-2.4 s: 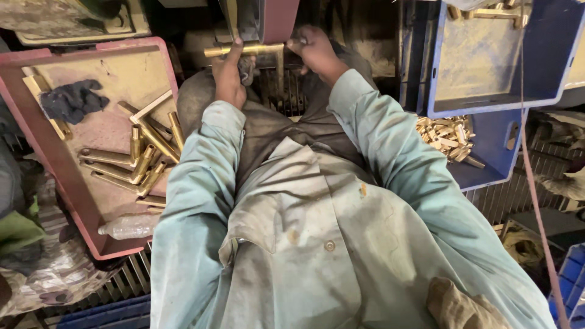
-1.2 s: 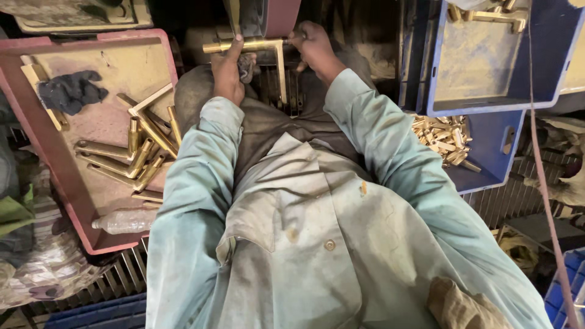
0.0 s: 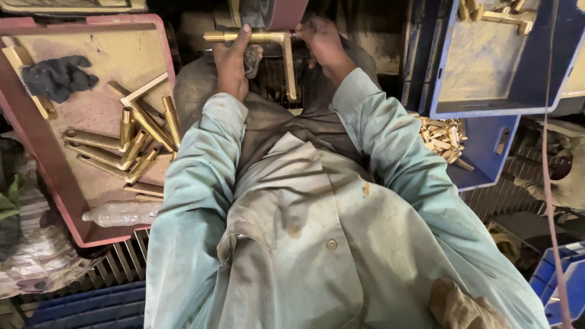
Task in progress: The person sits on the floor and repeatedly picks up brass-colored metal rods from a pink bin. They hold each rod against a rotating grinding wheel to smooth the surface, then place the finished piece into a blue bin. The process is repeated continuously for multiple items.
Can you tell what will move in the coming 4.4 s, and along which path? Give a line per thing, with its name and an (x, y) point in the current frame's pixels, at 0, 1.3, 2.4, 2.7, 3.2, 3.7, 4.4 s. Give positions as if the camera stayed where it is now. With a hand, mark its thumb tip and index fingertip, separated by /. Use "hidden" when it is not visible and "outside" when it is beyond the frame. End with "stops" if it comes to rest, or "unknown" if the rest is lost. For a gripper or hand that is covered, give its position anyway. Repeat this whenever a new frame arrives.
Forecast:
short steel holding rod: (297, 35) (313, 31) (315, 27) (310, 29) (304, 30) (292, 35) (307, 29)
left hand: (246, 27)/(242, 30) (247, 33)/(242, 19) (249, 34)/(245, 24) (246, 33)/(239, 18) (242, 35)/(235, 26) (241, 28)/(231, 40) (245, 34)/(241, 28)
right hand: (299, 28)/(300, 33) (306, 36)/(310, 26) (307, 28)/(309, 22) (304, 34)/(309, 21) (298, 33)/(300, 26) (298, 25)/(296, 29) (308, 27)/(307, 26)

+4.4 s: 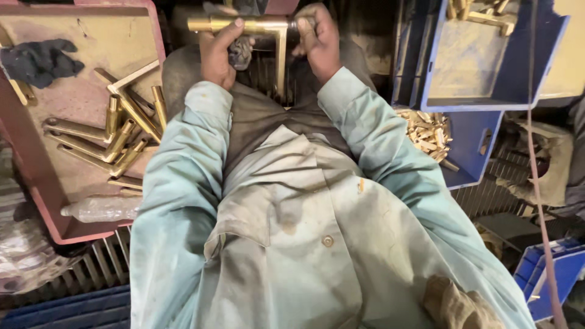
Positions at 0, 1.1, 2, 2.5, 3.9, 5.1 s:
L-shaped brass spout: (247, 26) (247, 70) (267, 75) (227, 69) hidden hidden
short steel holding rod: (300, 22) (317, 131) hidden hidden (345, 83) hidden
small dark gray rag: (240, 52) (211, 20) (196, 31) (190, 36) (150, 65) (136, 18)
left hand: (237, 23)/(232, 17) (242, 59)/(240, 36) (284, 75)/(267, 54) (207, 45)/(203, 38) (161, 68)/(142, 44) (148, 29)/outside
right hand: (301, 20)/(299, 18) (295, 128)/(304, 91) (288, 86)/(265, 89) (270, 105)/(260, 79) (333, 88)/(337, 70) outside

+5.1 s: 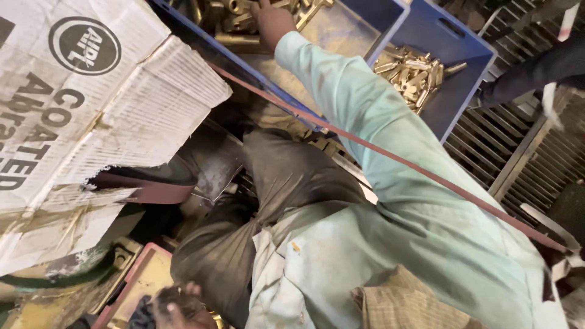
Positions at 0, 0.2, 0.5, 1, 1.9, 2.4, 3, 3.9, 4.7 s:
L-shaped brass spout: hidden hidden (267, 45) (282, 169) (214, 265) (227, 253) (193, 239) (190, 180) (191, 183)
short steel holding rod: hidden hidden (288, 48) (301, 160) (252, 231) (265, 221) (223, 196) (210, 145) (208, 147)
small dark gray rag: (174, 303) (192, 276) (162, 306) (208, 246) (215, 274) (217, 250) (203, 254) (202, 194) (201, 196)
left hand: (182, 300)/(160, 297) (186, 284)/(186, 265) (145, 306)/(142, 286) (197, 253)/(195, 230) (200, 281)/(191, 261) (219, 267)/(201, 247) (187, 250)/(179, 242) (176, 187)/(182, 185) (176, 189)/(182, 186)
right hand: (269, 30)/(260, 12) (263, 50)/(260, 43) (287, 62)/(290, 51) (293, 182)/(283, 163) (247, 259)/(237, 235) (259, 253)/(251, 233) (227, 207)/(214, 193) (207, 151)/(209, 147) (204, 154)/(205, 147)

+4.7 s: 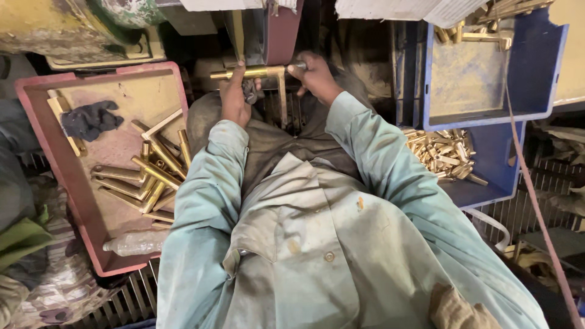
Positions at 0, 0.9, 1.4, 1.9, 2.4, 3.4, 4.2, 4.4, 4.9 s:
L-shaped brass spout: (253, 72) (267, 89) (259, 72) (258, 75) (255, 70) (253, 74) stops
short steel holding rod: (297, 67) (324, 92) (304, 69) (303, 72) (302, 65) (298, 69) (294, 70) (293, 71) (298, 67)
small dark gray rag: (250, 90) (257, 111) (254, 91) (256, 92) (252, 90) (250, 93) (254, 96) stops
left hand: (242, 62)/(246, 66) (255, 84)/(250, 78) (249, 66)/(248, 65) (250, 66)/(247, 67) (247, 66)/(245, 64) (245, 68)/(245, 67) (250, 69)/(251, 74) (250, 66)/(249, 71) (251, 69)/(251, 76)
right hand: (290, 67)/(292, 64) (314, 100)/(319, 88) (297, 75)/(299, 69) (295, 73)/(298, 72) (295, 70)/(299, 65) (292, 68)/(293, 67) (294, 64)/(299, 73) (294, 61)/(297, 70) (292, 65)/(293, 71)

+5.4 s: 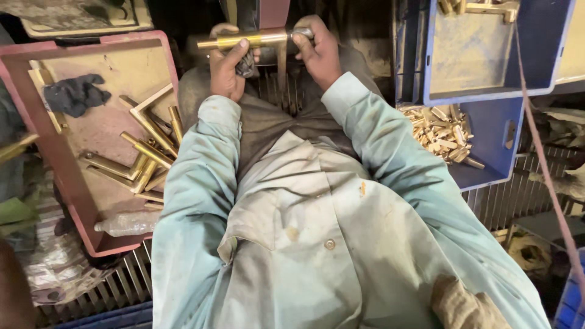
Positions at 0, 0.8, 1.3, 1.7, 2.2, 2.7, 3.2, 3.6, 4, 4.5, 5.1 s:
L-shaped brass spout: (249, 40) (246, 44) (244, 51) (244, 51) (250, 42) (260, 66) (263, 40) (260, 46) (253, 50) stops
short steel holding rod: (301, 33) (295, 37) (284, 44) (293, 42) (308, 40) (332, 86) (313, 42) (307, 41) (303, 43) (293, 45) (299, 80)
small dark gray rag: (245, 64) (245, 70) (247, 72) (249, 71) (244, 70) (243, 100) (252, 68) (255, 70) (248, 74) (247, 74) (241, 73)
left hand: (246, 42)/(235, 30) (240, 45)/(233, 36) (239, 38)/(232, 47) (241, 35)/(241, 43) (243, 44)/(236, 31) (233, 65)/(229, 53) (245, 37)/(242, 33) (247, 43)/(244, 41) (239, 45)/(239, 43) (238, 46)/(235, 47) (219, 30)/(232, 33)
right hand: (295, 36)/(296, 30) (291, 42)/(292, 35) (288, 32)/(292, 41) (296, 33)/(291, 34) (305, 41)/(307, 33) (318, 93)/(332, 73) (305, 46)/(307, 39) (300, 38)/(303, 43) (295, 41)/(296, 41) (293, 39)/(293, 40) (296, 80)/(295, 72)

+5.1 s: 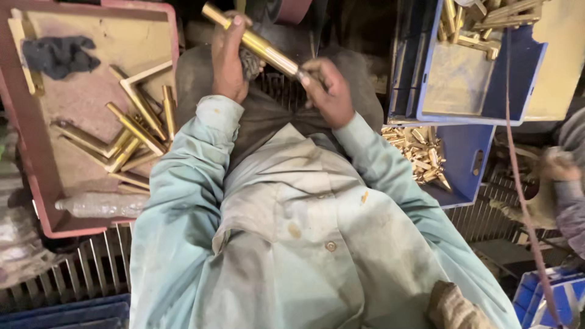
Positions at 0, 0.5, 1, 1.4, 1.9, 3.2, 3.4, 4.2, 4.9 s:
L-shaped brass spout: (256, 44) (196, 67) (132, 159) (104, 141) stops
L-shaped brass spout: hidden hidden hidden hidden hidden hidden hidden (350, 100) (250, 107)
short steel holding rod: (305, 78) (288, 112) (285, 111) (297, 103) (406, 77) hidden hidden (400, 127) (308, 114)
small dark gray rag: (250, 63) (160, 105) (67, 136) (178, 76) (268, 99) (278, 77) (280, 77) (301, 104) (238, 127)
left hand: (235, 18)/(245, 22) (134, 76)/(150, 53) (94, 128)/(76, 127) (165, 66)/(166, 46) (270, 87)/(276, 75) (286, 68)/(287, 69) (287, 67)/(288, 68) (311, 114)/(313, 81) (240, 107)/(236, 90)
right hand: (303, 78)/(302, 70) (297, 108)/(284, 112) (293, 104)/(282, 110) (294, 110)/(292, 103) (402, 80)/(405, 76) (443, 3)/(452, 2) unknown

